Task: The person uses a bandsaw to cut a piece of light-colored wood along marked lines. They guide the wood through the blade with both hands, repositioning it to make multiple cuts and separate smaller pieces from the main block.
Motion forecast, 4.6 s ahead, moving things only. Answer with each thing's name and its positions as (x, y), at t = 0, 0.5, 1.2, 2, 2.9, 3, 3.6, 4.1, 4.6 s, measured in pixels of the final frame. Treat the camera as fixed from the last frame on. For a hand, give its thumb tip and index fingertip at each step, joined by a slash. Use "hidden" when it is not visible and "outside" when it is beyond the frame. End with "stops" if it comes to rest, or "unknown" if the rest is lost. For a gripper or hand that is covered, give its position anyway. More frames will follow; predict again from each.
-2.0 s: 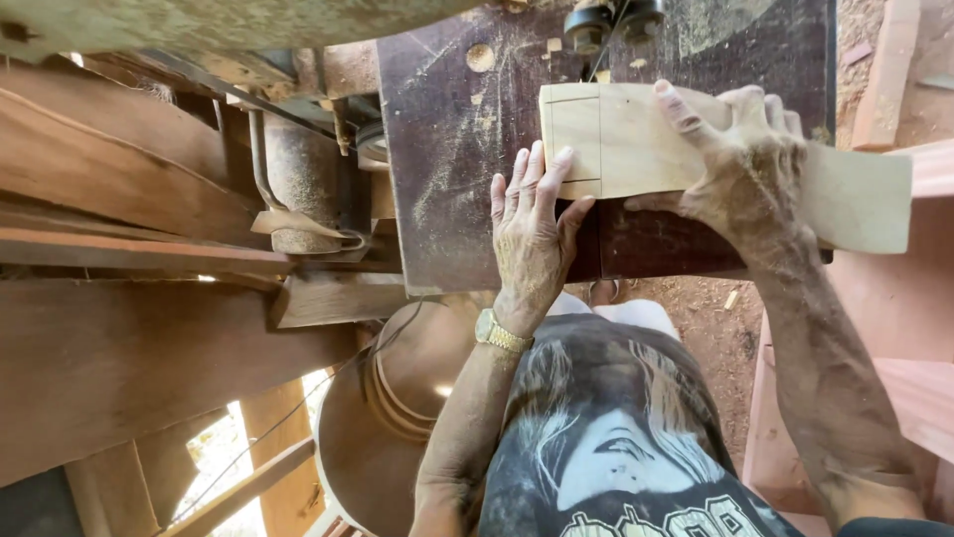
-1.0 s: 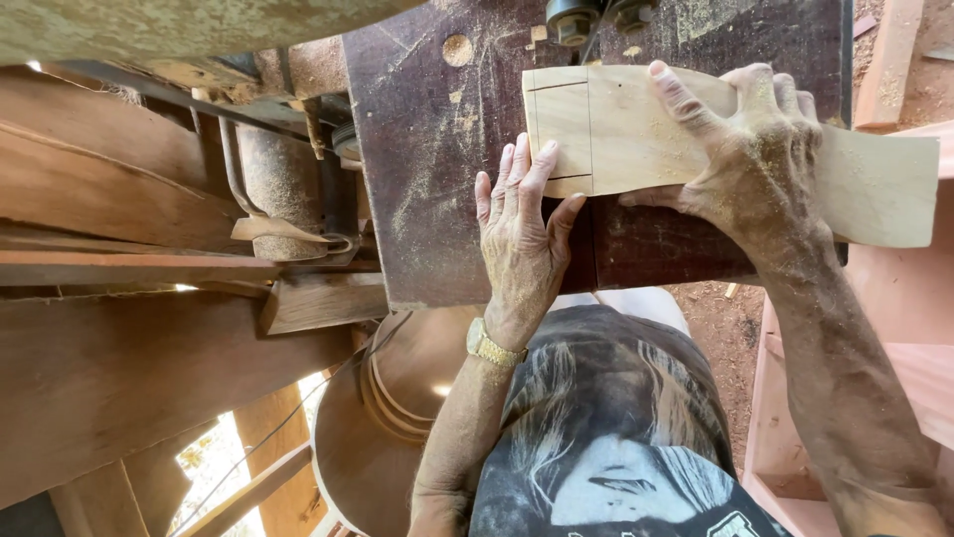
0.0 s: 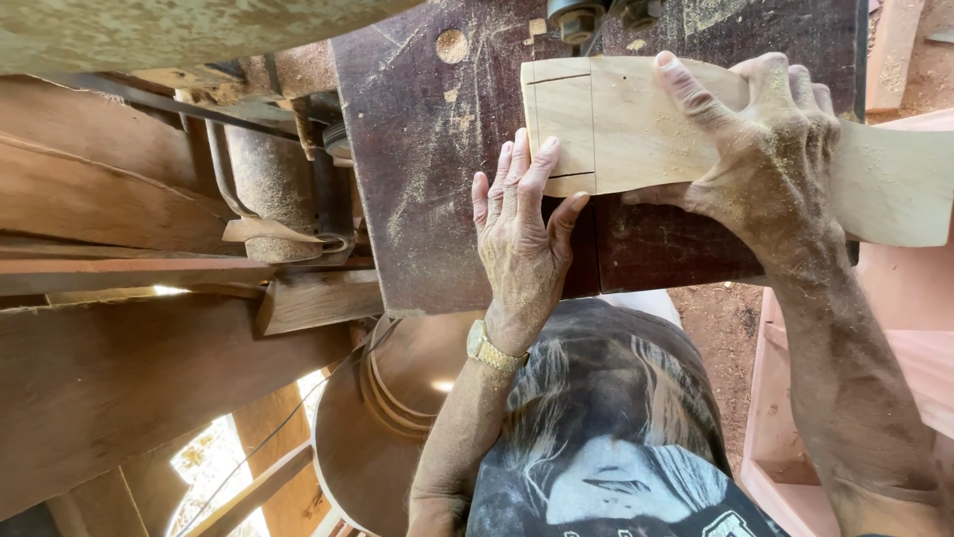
curved light-colored wood piece: (727, 140) (730, 135) (725, 124) (728, 125) (713, 235) (683, 224) (506, 156) (485, 117) (484, 108)
left hand: (584, 197)/(546, 145) (583, 193)/(545, 140) (582, 183)/(543, 131) (575, 177)/(543, 125) (685, 416)/(644, 295) (634, 360)/(614, 266) (593, 249)/(524, 98) (574, 207)/(514, 71) (567, 188)/(514, 56)
right hand: (629, 206)/(665, 60) (625, 203)/(665, 55) (619, 196)/(668, 44) (617, 192)/(669, 42) (676, 258)/(819, 201) (681, 267)/(781, 217) (614, 236)/(654, 142) (633, 188)/(653, 118) (629, 181)/(658, 108)

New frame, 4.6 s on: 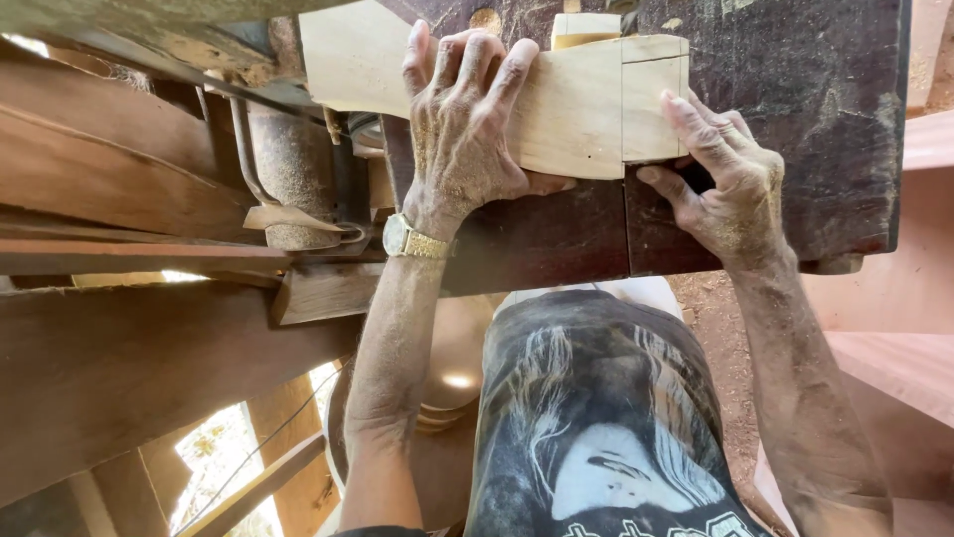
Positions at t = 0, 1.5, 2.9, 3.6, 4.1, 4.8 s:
curved light-colored wood piece: (499, 97) (499, 86) (504, 79) (494, 246) (486, 233) (574, 267)
left hand: (577, 176)/(529, 46) (571, 161)/(531, 34) (562, 141)/(537, 19) (522, 307)/(513, 195) (453, 275)/(475, 186) (616, 335)/(563, 216)
right hand: (637, 171)/(667, 99) (639, 156)/(665, 86) (643, 146)/(673, 77) (676, 44)/outside outside (594, 372)/(658, 303)

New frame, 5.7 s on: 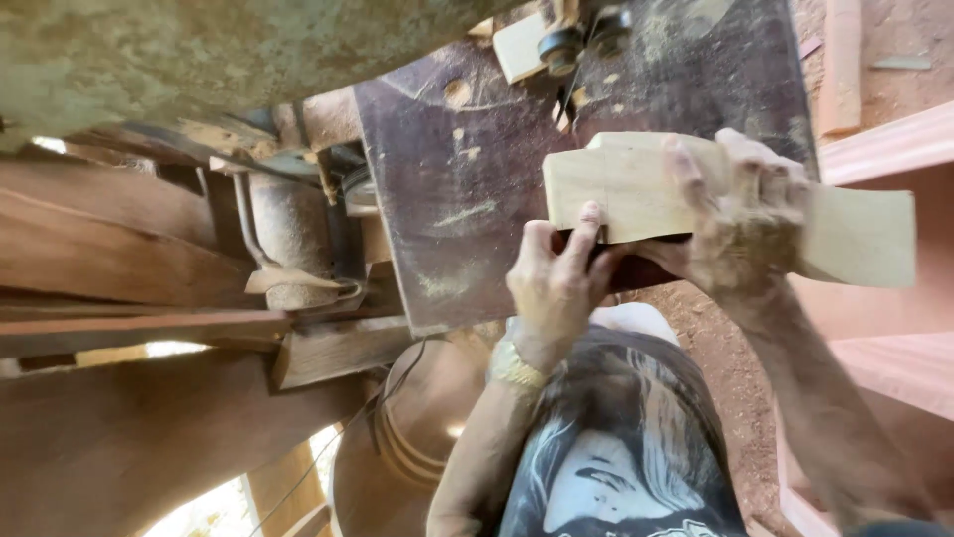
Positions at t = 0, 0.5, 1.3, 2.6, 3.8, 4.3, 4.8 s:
curved light-colored wood piece: (723, 201) (720, 185) (700, 150) (684, 139) (683, 127) (683, 121) (681, 135)
left hand: (611, 247)/(584, 205) (561, 225)/(561, 215) (541, 200)/(543, 188) (538, 188)/(532, 172) (539, 181)/(532, 166) stops
right hand: (631, 249)/(686, 145) (623, 238)/(654, 114) (591, 241)/(596, 129) (625, 199)/(637, 87) (619, 196)/(636, 79) (619, 198)/(629, 69) (610, 202)/(638, 82)

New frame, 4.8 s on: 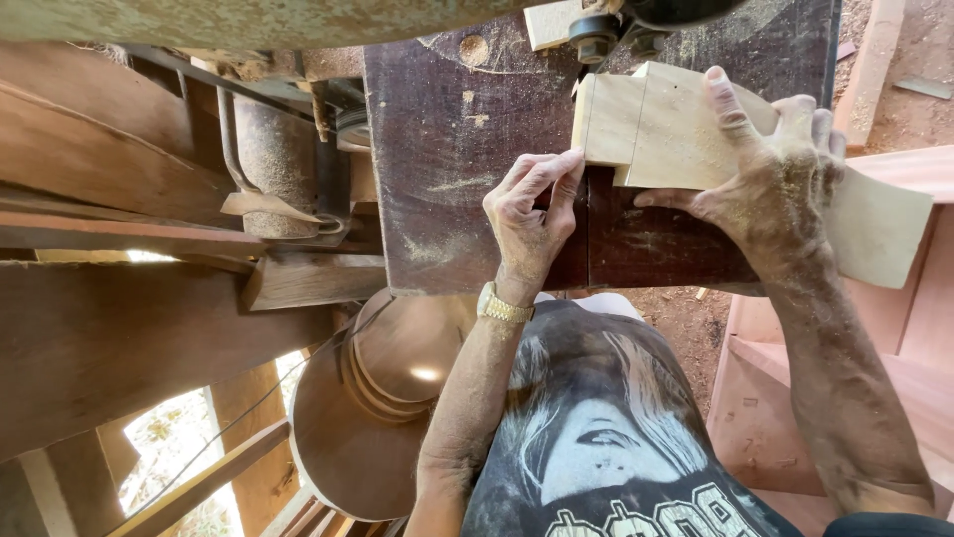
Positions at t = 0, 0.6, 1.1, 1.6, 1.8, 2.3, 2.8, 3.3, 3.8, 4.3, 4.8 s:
curved light-colored wood piece: (748, 157) (748, 146) (753, 142) (753, 147) (750, 151) (748, 141) (749, 139) (746, 135) (747, 136) (751, 143) (737, 153)
left hand: (580, 163)/(578, 148) (582, 162)/(578, 145) (582, 158)/(577, 143) (578, 158)/(572, 144) (576, 158)/(570, 144) (579, 152)/(571, 138) (579, 150)/(570, 136) (577, 152)/(571, 136) (576, 145)/(566, 133) (579, 143)/(571, 137) (572, 138)/(563, 131)

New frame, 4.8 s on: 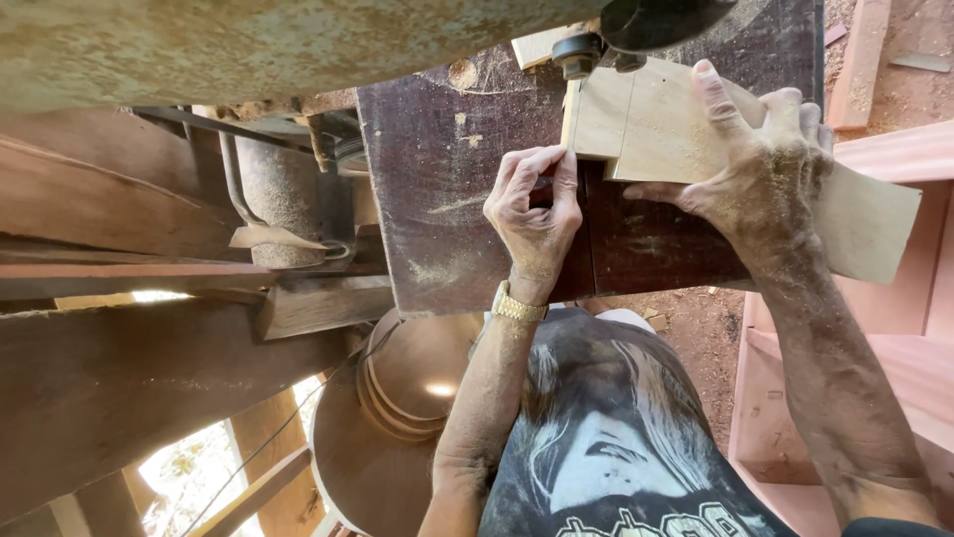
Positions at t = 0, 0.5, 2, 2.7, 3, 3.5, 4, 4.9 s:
curved light-colored wood piece: (738, 154) (742, 141) (745, 120) (756, 112) (757, 107) (758, 104) (759, 99) (765, 86)
left hand: (570, 152)/(560, 146) (571, 149)/(562, 141) (686, 240)/(625, 170) (708, 235)/(638, 160) (710, 230)/(637, 157) (710, 226)/(637, 155) (712, 219)/(640, 150) (720, 206)/(644, 136)
right hand: (637, 199)/(711, 78) (638, 194)/(714, 67) (654, 171)/(719, 56) (664, 159)/(734, 49) (662, 154)/(736, 47) (664, 154)/(735, 50) (663, 146)/(735, 51) (685, 133)/(755, 65)

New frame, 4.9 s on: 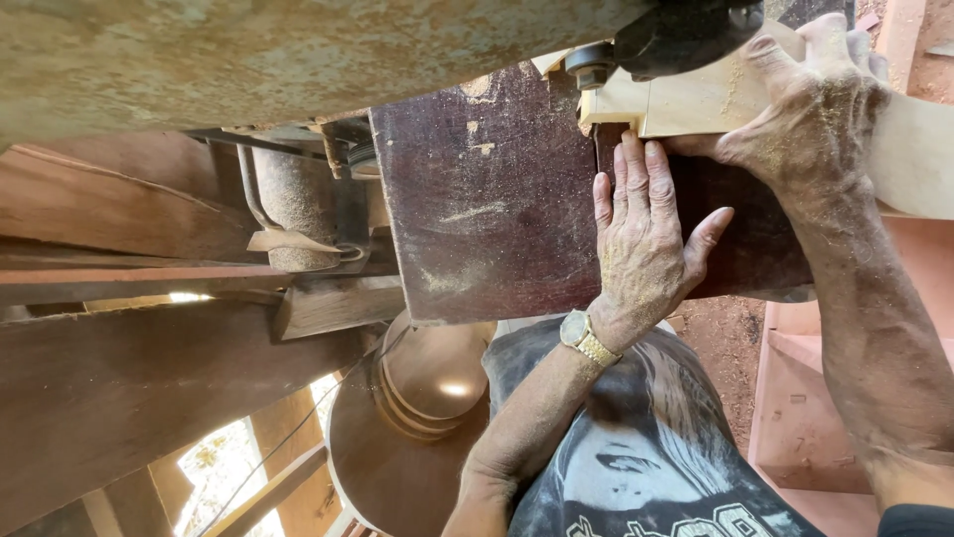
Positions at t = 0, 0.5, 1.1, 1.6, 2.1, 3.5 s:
curved light-colored wood piece: (772, 92) (773, 89) (790, 54) (852, 72) (745, 146) (695, 195)
left hand: (727, 213)/(649, 144) (729, 209)/(650, 139) (733, 185)/(665, 120) (578, 353)/(572, 349) (804, 400)/(688, 312) (856, 370)/(694, 313)
right hand: (692, 140)/(762, 71) (689, 135)/(755, 40) (701, 95)/(764, 12) (716, 84)/outside (746, 105)/(741, 57) (524, 102)/(479, 81)

